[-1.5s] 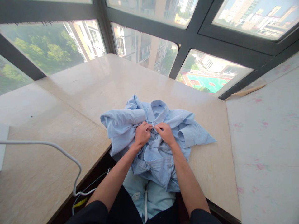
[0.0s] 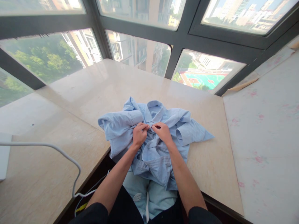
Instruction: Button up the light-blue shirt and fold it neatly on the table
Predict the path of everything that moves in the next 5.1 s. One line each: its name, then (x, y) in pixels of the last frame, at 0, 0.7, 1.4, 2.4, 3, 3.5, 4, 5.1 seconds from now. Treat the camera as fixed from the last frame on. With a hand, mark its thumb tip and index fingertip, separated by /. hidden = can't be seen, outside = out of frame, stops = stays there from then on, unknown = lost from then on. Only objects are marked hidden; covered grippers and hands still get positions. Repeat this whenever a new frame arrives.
right hand: (153, 127)/(152, 129) (152, 128)/(152, 121) (152, 127)/(153, 125) (155, 126)/(154, 128) stops

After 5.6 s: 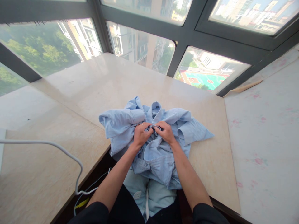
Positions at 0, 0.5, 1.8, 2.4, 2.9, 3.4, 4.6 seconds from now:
light-blue shirt: (153, 142) (154, 142) (153, 142) (152, 141) (153, 139) (154, 140) (130, 111)
left hand: (151, 128)/(154, 127) (151, 127)/(152, 125) (151, 128)/(153, 126) (149, 126)/(149, 125) (137, 120)/(137, 120) (151, 142)/(146, 121) (61, 33)/(53, 21)
right hand: (155, 127)/(154, 128) (157, 126)/(151, 126) (154, 127)/(151, 126) (164, 122)/(161, 121) (185, 118)/(185, 118) (165, 128)/(170, 120) (209, 111)/(208, 113)

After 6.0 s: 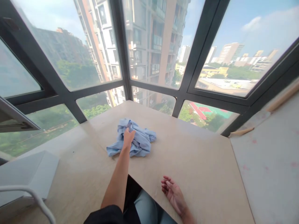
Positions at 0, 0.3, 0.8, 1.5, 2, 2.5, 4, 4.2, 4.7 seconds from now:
light-blue shirt: (133, 139) (133, 138) (135, 137) (137, 137) (137, 137) (137, 137) (137, 137) (137, 137) (140, 138)
left hand: (136, 135)/(134, 133) (134, 141)/(125, 137) (141, 144)/(135, 138) (177, 177)/(181, 175) (173, 182)/(176, 183) (173, 182)/(177, 185) (169, 184)/(174, 185) (159, 169)/(163, 168) (139, 130)/(140, 123)
right hand: (168, 182)/(165, 177) (167, 182)/(165, 177) (167, 181)/(166, 177) (183, 181)/(180, 178) (204, 189)/(201, 186) (201, 189)/(196, 185) (198, 189)/(197, 186) stops

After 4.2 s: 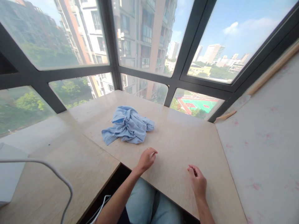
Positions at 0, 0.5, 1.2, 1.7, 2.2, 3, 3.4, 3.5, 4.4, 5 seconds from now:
light-blue shirt: (128, 126) (131, 126) (143, 128) (207, 114) (162, 143) (163, 152) (160, 151) stops
left hand: (153, 154)/(157, 153) (130, 117)/(131, 110) (159, 117)/(158, 117) (215, 54)/(210, 60) unknown
right hand: (190, 168)/(188, 166) (190, 168)/(189, 167) (190, 166)/(187, 165) (187, 167)/(188, 164) (195, 169)/(199, 162) (189, 172)/(186, 172) (175, 156)/(174, 150) (178, 154)/(177, 147) (219, 144)/(220, 143) (198, 147)/(196, 137)

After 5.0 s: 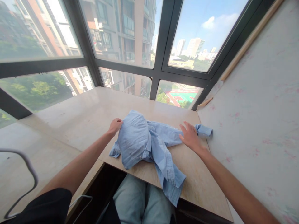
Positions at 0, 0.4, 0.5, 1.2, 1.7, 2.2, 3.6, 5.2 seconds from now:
light-blue shirt: (148, 142) (145, 143) (148, 138) (149, 136) (149, 140) (148, 147) (144, 134) (137, 132)
left hand: (122, 123)/(122, 124) (110, 131)/(110, 131) unknown
right hand: (182, 135)/(180, 125) (183, 135)/(180, 134) (195, 130)/(192, 128) (177, 137)/(176, 131) (183, 158)/(179, 153) (163, 140)/(164, 145) (162, 147)/(160, 138) (165, 126)/(165, 124)

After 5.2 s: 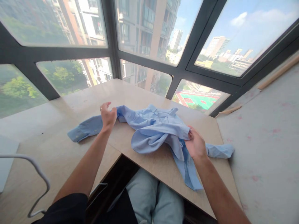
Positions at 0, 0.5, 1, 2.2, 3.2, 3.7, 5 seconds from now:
light-blue shirt: (156, 129) (160, 135) (164, 136) (156, 141) (156, 151) (151, 150) (154, 137)
left hand: (114, 109)/(111, 103) (142, 150)/(138, 135) (137, 145)/(137, 143) (134, 171)/(132, 167) (134, 163)/(129, 173) (135, 113)/(134, 110) (140, 106)/(136, 104)
right hand: (189, 129)/(188, 127) (187, 155)/(186, 148) (197, 170)/(198, 163) (184, 182)/(176, 167) (197, 170)/(191, 165) (185, 131)/(186, 126) (187, 119)/(186, 119)

